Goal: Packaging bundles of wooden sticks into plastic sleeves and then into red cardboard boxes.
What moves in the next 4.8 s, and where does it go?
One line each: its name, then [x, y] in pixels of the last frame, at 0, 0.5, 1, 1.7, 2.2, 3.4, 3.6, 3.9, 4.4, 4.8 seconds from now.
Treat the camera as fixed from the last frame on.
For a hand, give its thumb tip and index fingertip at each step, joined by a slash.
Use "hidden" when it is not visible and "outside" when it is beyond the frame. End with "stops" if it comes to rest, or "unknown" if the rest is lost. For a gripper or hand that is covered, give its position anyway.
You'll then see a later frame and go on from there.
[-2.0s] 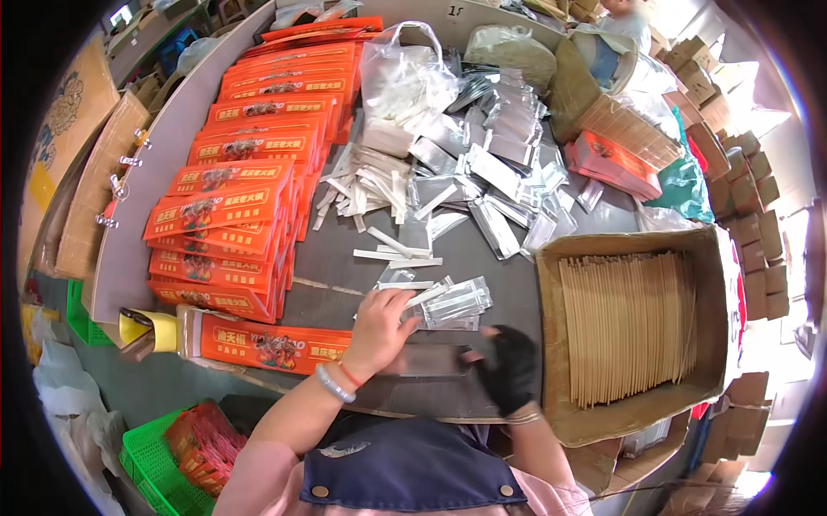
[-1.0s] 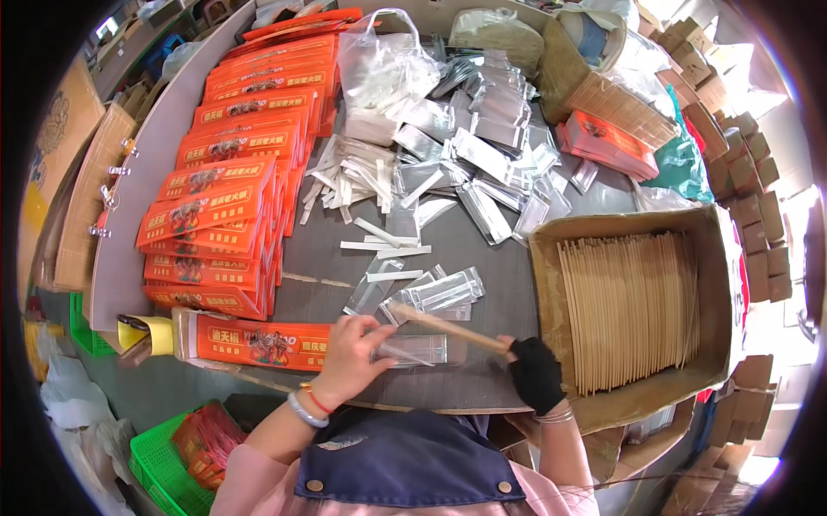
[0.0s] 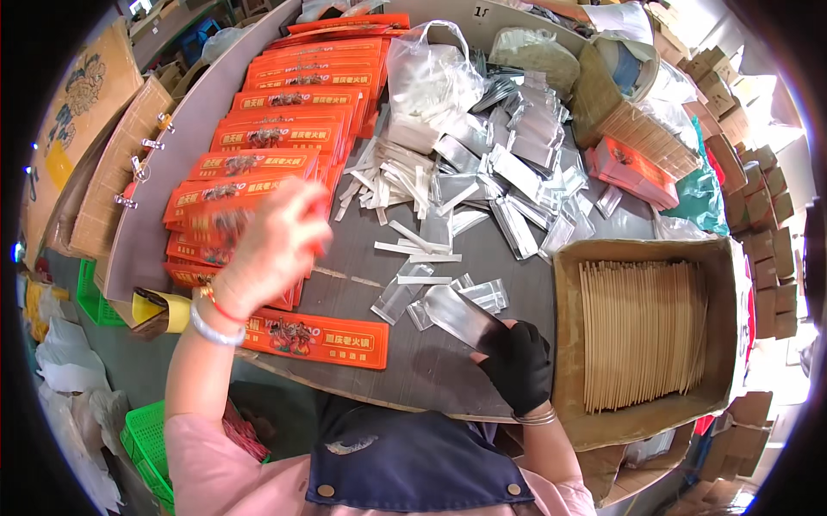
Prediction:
metal guide blade: [463, 319] [430, 356] [429, 354] [429, 354] [429, 354] [429, 354] [437, 359] [457, 310] [484, 312] [492, 317]
stack of red sleeves: [271, 157] [271, 157] [271, 157] [271, 157] [271, 157] [271, 157] [271, 157] [258, 164] [294, 110] [305, 90]
red printed sleeve: [239, 230] [231, 194] [231, 194] [231, 194] [231, 194] [231, 194] [231, 194] [231, 194] hidden hidden
red printed sleeve: [304, 338] [294, 337] [293, 338] [293, 338] [293, 338] [307, 337] [287, 340] [220, 246] [266, 118] [278, 122]
clear plastic packet: [401, 292] [401, 292] [401, 292] [405, 283] [382, 273] hidden hidden hidden hidden hidden
left hand: [310, 259]/[317, 244] [383, 350]/[348, 299] [407, 289]/[398, 278] [394, 301]/[382, 295] [368, 294]/[359, 284] [405, 364]/[421, 331] [388, 364]/[398, 357] [268, 300]/[246, 227] [304, 187]/[279, 128] [304, 169]/[288, 130]
right hand: [471, 361]/[500, 330] [450, 382]/[466, 345] [547, 352]/[564, 342] [578, 370]/[589, 365] [591, 365]/[597, 358] [413, 367]/[425, 344] [427, 381]/[437, 341] [472, 347]/[495, 317] [485, 349]/[498, 324] [492, 353]/[503, 331]

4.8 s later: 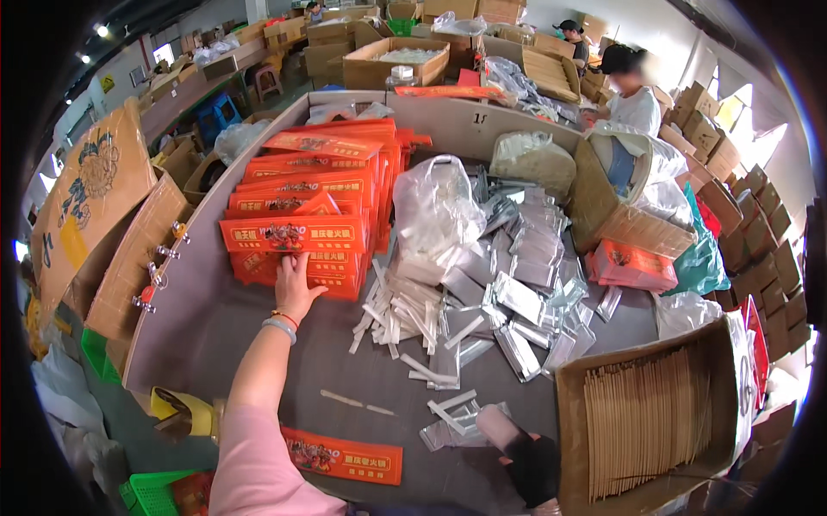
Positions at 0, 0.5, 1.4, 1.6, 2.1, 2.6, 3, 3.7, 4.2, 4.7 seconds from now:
metal guide blade: [500, 428] [491, 439] [425, 469] [447, 471] [447, 471] [447, 471] [447, 471] [463, 454] [443, 474] [444, 470]
stack of red sleeves: [317, 206] [293, 253] [286, 288] stops
red printed sleeve: [323, 457] [323, 457] [318, 447] [309, 449] [309, 449] [309, 450] [323, 455] [283, 390] [264, 366] [264, 366]
red printed sleeve: hidden hidden hidden hidden hidden hidden hidden [325, 458] [313, 452] [309, 452]
pair of wooden chopsticks: hidden hidden hidden hidden hidden [575, 423] [461, 471] hidden hidden hidden
clear plastic packet: hidden hidden [478, 420] [478, 420] [486, 418] [445, 473] [438, 474] hidden hidden hidden
left hand: [317, 287]/[301, 248] [295, 365]/[293, 355] [402, 459]/[383, 420] [433, 420]/[437, 406] [465, 422]/[465, 413] [420, 480]/[420, 457] [405, 491]/[413, 457] [362, 426]/[374, 418] [398, 468]/[367, 423] [433, 404]/[429, 394]
right hand: [499, 461]/[510, 443] [502, 470]/[520, 444] [417, 489]/[430, 453] [542, 456]/[558, 445] [587, 459]/[593, 456] [579, 458]/[585, 453] [481, 477]/[480, 472] [479, 481]/[503, 455] [463, 492]/[480, 467] [557, 450]/[575, 440]

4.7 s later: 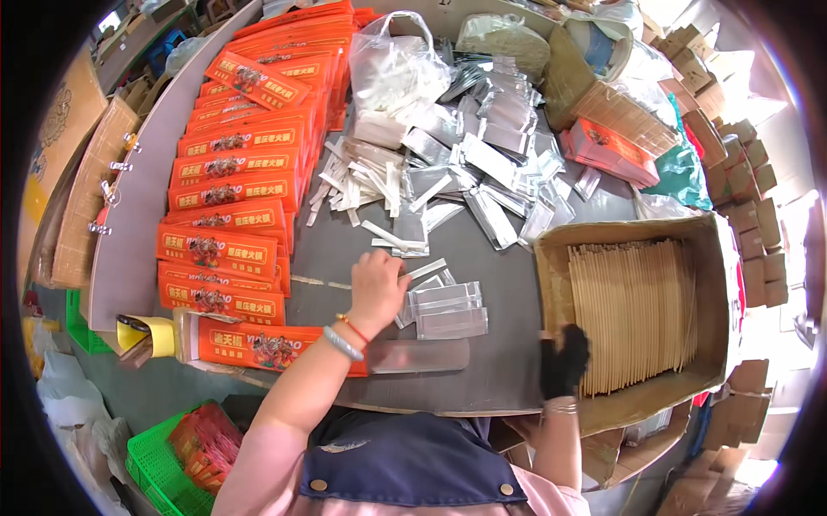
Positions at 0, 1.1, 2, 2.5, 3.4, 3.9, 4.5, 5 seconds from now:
metal guide blade: [417, 356] [417, 356] [439, 324] [421, 356] [428, 349] stops
red printed sleeve: [278, 348] [280, 348] [253, 277] [220, 231] stops
pair of wooden chopsticks: hidden hidden hidden hidden hidden [576, 296] [516, 285] [436, 349]
clear plastic packet: [452, 324] [419, 358] hidden hidden hidden hidden hidden hidden
clear plastic packet: hidden hidden hidden [448, 299] [448, 299] [448, 299] [428, 277] [421, 353]
left hand: [405, 281]/[401, 269] [387, 365]/[384, 341] [337, 313]/[345, 299] [375, 353]/[336, 302] [384, 260]/[382, 259] [425, 295]/[422, 291] [408, 296]/[398, 290] [390, 379]/[390, 332]
right hand: [542, 338]/[561, 329] [510, 361]/[504, 346] [457, 364]/[478, 328] [446, 380]/[458, 342] [569, 350]/[579, 346] [586, 344]/[589, 339] [553, 336]/[551, 327] [457, 359]/[453, 348]

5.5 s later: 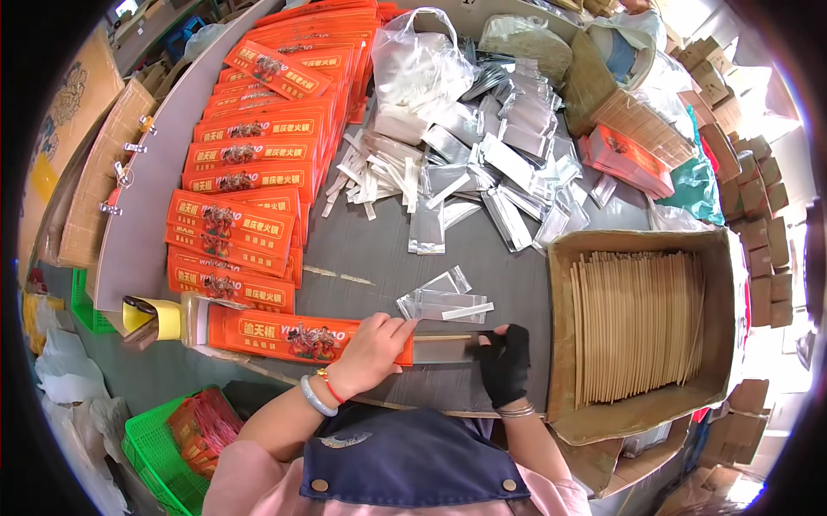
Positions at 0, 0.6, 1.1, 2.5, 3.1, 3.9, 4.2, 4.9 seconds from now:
metal guide blade: [439, 348] [452, 332] [412, 351] [438, 349] [449, 320] [400, 349] [432, 350] [432, 350]
red printed sleeve: [308, 341] [236, 226] [232, 229] [232, 229] [232, 229] hidden hidden hidden
red printed sleeve: hidden [296, 337] [294, 335] [304, 339] [259, 276] [231, 220] stops
bunch of white wrapped toothpicks: hidden hidden hidden hidden [376, 178] [376, 178] [376, 178] [373, 238]
left hand: [401, 366]/[415, 322] [340, 297]/[333, 262] [383, 349]/[351, 299] [399, 373]/[404, 329] [346, 310]/[356, 294] [379, 339]/[353, 289] [389, 234]/[385, 209] [376, 262]/[389, 251]
right hand: [459, 346]/[470, 338] [469, 365]/[493, 332] [414, 375]/[426, 336] [459, 354]/[460, 336] [464, 360]/[490, 325] [409, 350]/[414, 312] [442, 218]/[448, 187] [418, 268]/[433, 236]

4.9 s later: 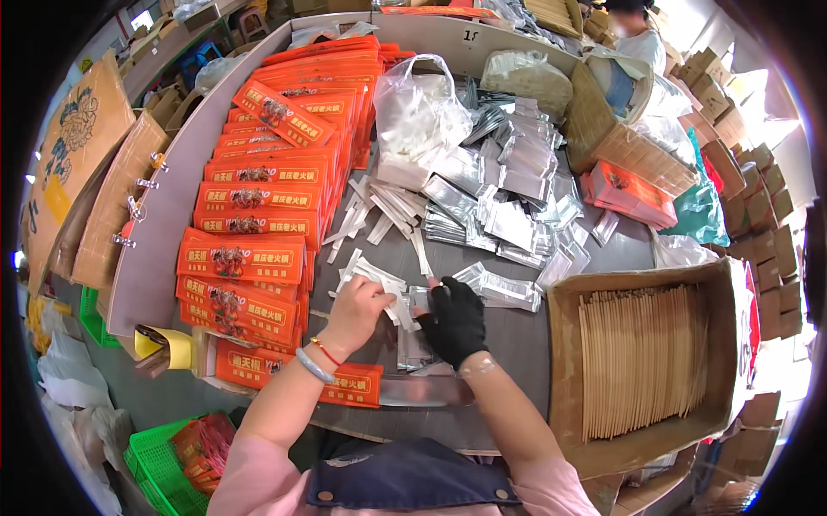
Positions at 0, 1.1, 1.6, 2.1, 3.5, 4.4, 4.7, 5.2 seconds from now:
red printed sleeve: [295, 375] [295, 375] [295, 375] [297, 377] [237, 296] stops
pair of wooden chopsticks: hidden [582, 349] [615, 352] [449, 380] hidden hidden hidden hidden
pair of wooden chopsticks: hidden hidden hidden hidden hidden hidden [567, 352] [626, 364]
left hand: [380, 307]/[393, 296] [446, 368]/[442, 363] [446, 352]/[439, 347] [402, 403]/[397, 385] [386, 388]/[348, 339] [385, 294]/[385, 292] [387, 301]/[385, 297] [491, 300]/[496, 288]
right hand: [421, 313]/[436, 282] [592, 389]/[591, 388] [584, 385]/[580, 383] [501, 403]/[497, 385] [457, 415]/[474, 381] [576, 395]/[584, 394] [570, 399]/[575, 398] [595, 392]/[593, 391]

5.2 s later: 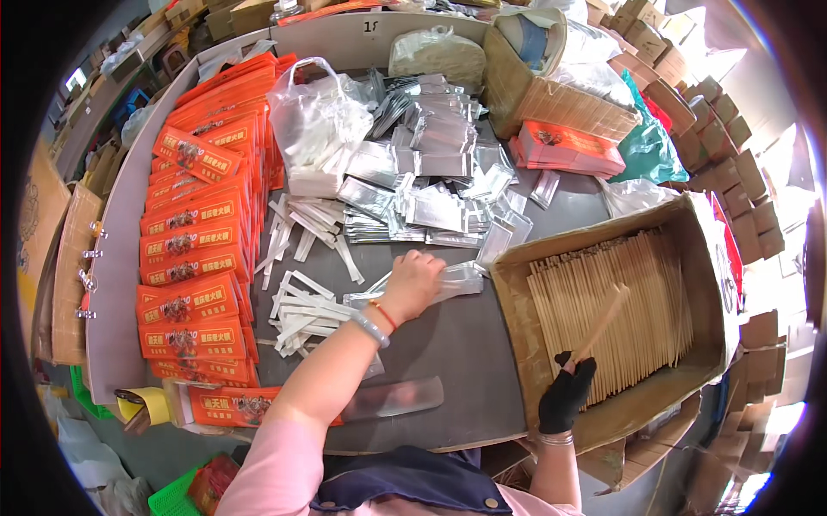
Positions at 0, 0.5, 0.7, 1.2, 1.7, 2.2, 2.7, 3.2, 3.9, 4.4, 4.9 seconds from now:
metal guide blade: [394, 397] [394, 397] [394, 397] [394, 397] [394, 397] [394, 397] [418, 384] [406, 377] [403, 396] stops
red printed sleeve: [262, 406] [262, 406] [262, 406] [262, 406] [263, 404] [276, 408] [271, 410] [183, 326] stops
pair of wooden chopsticks: [598, 328] [592, 316] [561, 305] [518, 309] [406, 374] [401, 393] hidden hidden hidden hidden hidden
clear plastic packet: [452, 277] [440, 300] [439, 301] [440, 306] [383, 398] hidden hidden hidden hidden hidden hidden
left hand: [438, 290]/[441, 276] [422, 318]/[421, 303] [423, 316]/[421, 304] [422, 315]/[421, 305] [366, 412]/[356, 381] [373, 414]/[366, 377] [372, 410]/[379, 383] [322, 379]/[288, 341] [349, 350]/[337, 323] [392, 323]/[387, 316] [421, 342]/[415, 330]
right hand: [570, 364]/[569, 362] [552, 353]/[550, 349] [532, 353]/[529, 350] [510, 358]/[506, 352] [463, 392]/[458, 378] [423, 391]/[425, 383] [388, 414]/[388, 380] [430, 401]/[442, 368] [452, 381]/[462, 353] [553, 363]/[562, 360] [549, 351]/[552, 343]

